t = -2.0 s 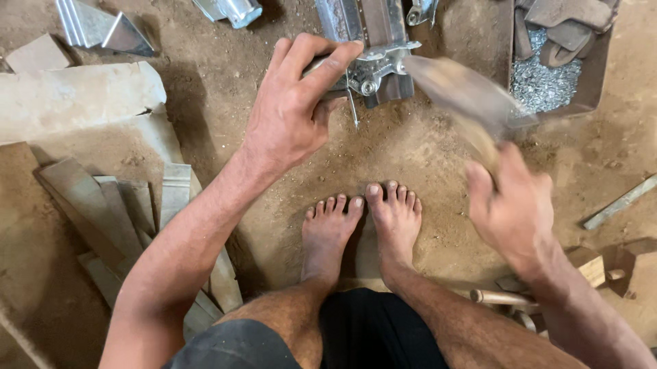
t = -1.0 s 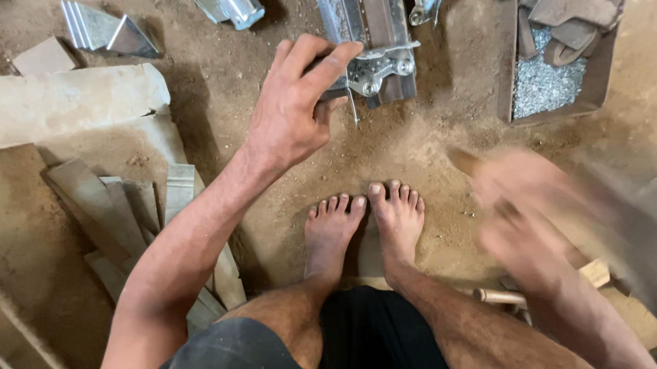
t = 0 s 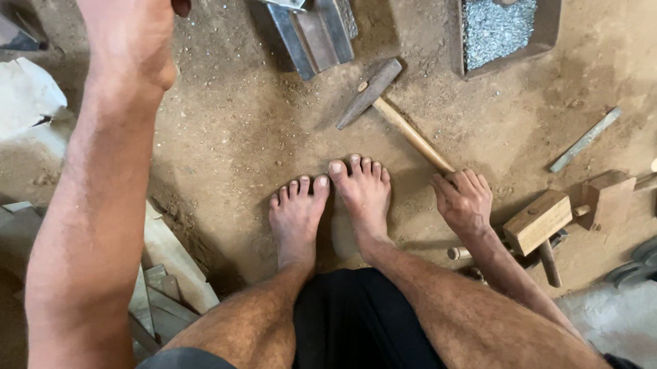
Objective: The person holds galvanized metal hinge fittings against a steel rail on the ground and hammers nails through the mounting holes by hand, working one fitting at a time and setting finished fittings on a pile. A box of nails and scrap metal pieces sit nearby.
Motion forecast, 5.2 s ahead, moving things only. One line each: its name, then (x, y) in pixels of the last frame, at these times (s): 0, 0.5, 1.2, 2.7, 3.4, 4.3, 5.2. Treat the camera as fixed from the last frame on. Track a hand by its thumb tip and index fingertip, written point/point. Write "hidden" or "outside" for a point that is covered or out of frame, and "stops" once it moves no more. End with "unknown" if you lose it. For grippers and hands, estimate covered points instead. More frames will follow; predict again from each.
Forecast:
galvanized metal hinge fitting: (255, 17) (247, 13) (228, 19) (219, 50) (352, 88) (358, 132) (357, 135)
right hand: (425, 171)/(428, 164) (436, 122)/(437, 112) (432, 117)/(439, 109) (425, 45)/(437, 29) (455, 147)/(467, 135) (468, 171)/(471, 173) (412, 214)/(418, 206)

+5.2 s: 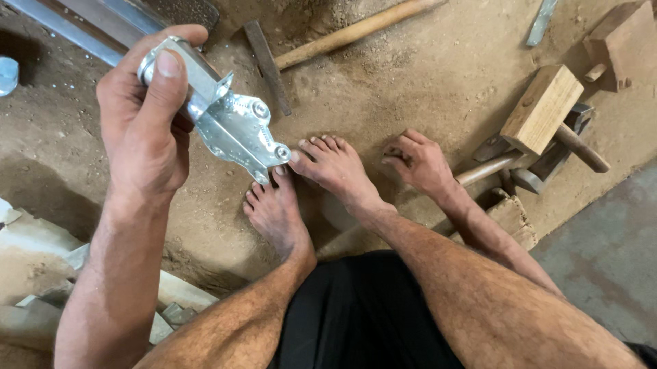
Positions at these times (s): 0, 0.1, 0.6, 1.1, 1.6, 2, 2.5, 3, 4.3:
galvanized metal hinge fitting: (216, 111) (213, 110) (66, 82) (1, 39) (32, 35) (43, 26) (52, 29) (52, 31) (41, 29)
wooden-handled metal hammer: (326, 43) (326, 43) (326, 43) (326, 43) (326, 43) (318, 63) (276, 45) (298, 36) (326, 69)
left hand: (171, 63)/(193, 42) (166, 63)/(189, 41) outside outside outside outside outside outside outside
right hand: (387, 158)/(388, 147) (386, 161)/(388, 151) (379, 146)/(381, 139) (163, 61)/(153, 44) (283, 49)/(283, 13) (344, 89)/(365, 75) (297, 89)/(321, 69) (317, 90)/(347, 89) (289, 104)/(315, 75)

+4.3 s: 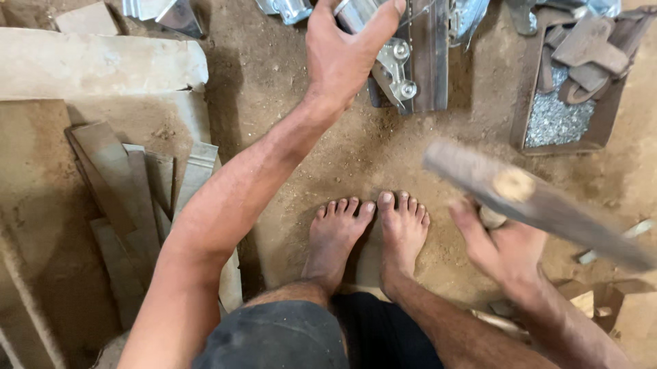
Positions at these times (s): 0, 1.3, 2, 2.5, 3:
galvanized metal hinge fitting: (384, 51) (377, 74) (381, 75) (395, 76) (398, 73)
wooden-handled metal hammer: (508, 203) (439, 197) (439, 197) (472, 198) (498, 157)
left hand: (400, 3)/outside (385, 27)/(379, 32) (395, 34)/(379, 27) (415, 45)/(386, 35) (416, 41)/(388, 32)
right hand: (476, 205)/(497, 200) (468, 159)/(465, 146) (439, 135)/(451, 126) (473, 234)/(487, 222) (491, 202)/(495, 198)

